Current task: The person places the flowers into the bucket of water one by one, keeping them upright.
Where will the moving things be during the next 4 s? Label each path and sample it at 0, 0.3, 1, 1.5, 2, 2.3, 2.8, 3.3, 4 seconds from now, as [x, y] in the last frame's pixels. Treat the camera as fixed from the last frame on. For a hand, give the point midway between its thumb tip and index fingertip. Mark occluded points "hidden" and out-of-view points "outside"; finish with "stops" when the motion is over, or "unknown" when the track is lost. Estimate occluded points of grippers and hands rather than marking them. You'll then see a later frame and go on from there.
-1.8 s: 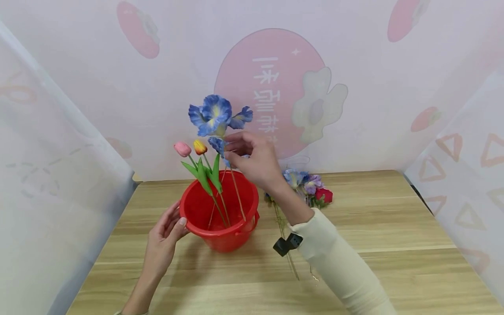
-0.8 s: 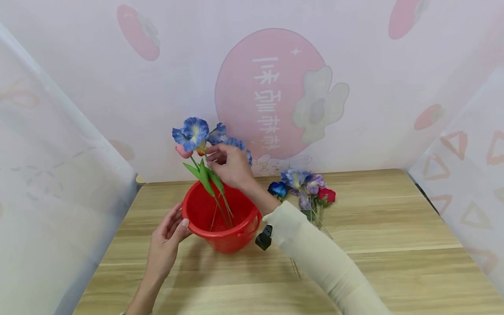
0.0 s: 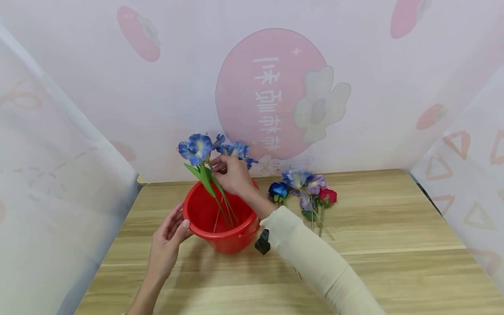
right hand: [203, 169] [204, 170] [211, 178] [241, 177] [280, 183] [292, 187] [297, 191] stops

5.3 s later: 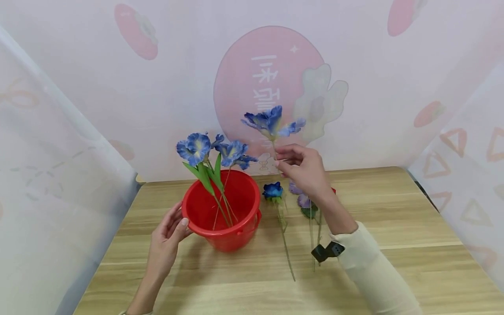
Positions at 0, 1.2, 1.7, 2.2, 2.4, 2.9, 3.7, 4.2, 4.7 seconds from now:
blue iris flower: [272, 128] [230, 115] [222, 124] [219, 137] [218, 141] [223, 144] [232, 153] stops
right hand: [266, 157] [222, 146] [216, 151] [214, 163] [213, 165] [215, 166] [218, 172] [227, 175] [264, 175]

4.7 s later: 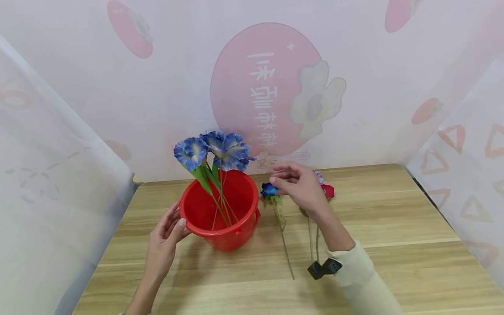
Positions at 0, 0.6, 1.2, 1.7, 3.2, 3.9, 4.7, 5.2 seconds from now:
purple iris flower: [318, 179] [318, 179] [318, 179] [305, 183] [305, 158] [288, 126] [239, 95] [199, 102]
right hand: [262, 174] [292, 182] [301, 195] [299, 205] [298, 191] [280, 168] [236, 147] [206, 152]

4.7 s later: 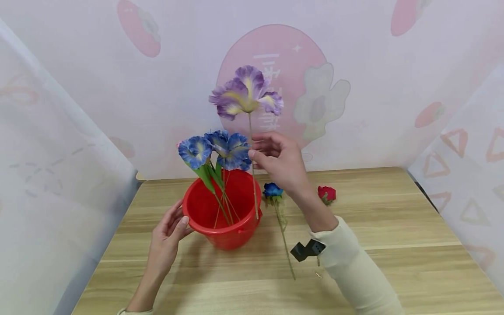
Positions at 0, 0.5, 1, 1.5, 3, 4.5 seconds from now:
purple iris flower: [247, 96] [207, 102] [180, 128] [171, 151] [172, 180] [171, 180]
right hand: [241, 147] [211, 151] [192, 167] [186, 184] [194, 198] [270, 184]

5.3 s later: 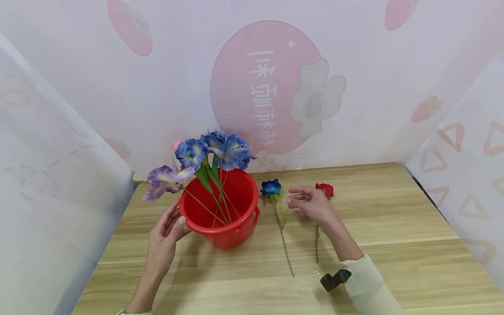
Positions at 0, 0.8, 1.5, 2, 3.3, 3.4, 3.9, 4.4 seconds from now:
blue rose: [271, 190] [271, 190] [271, 189] [273, 188] [278, 136] [277, 130] [257, 102] [229, 92]
right hand: [278, 195] [274, 207] [267, 215] [273, 212] [269, 171] [267, 167] [246, 148] [220, 141]

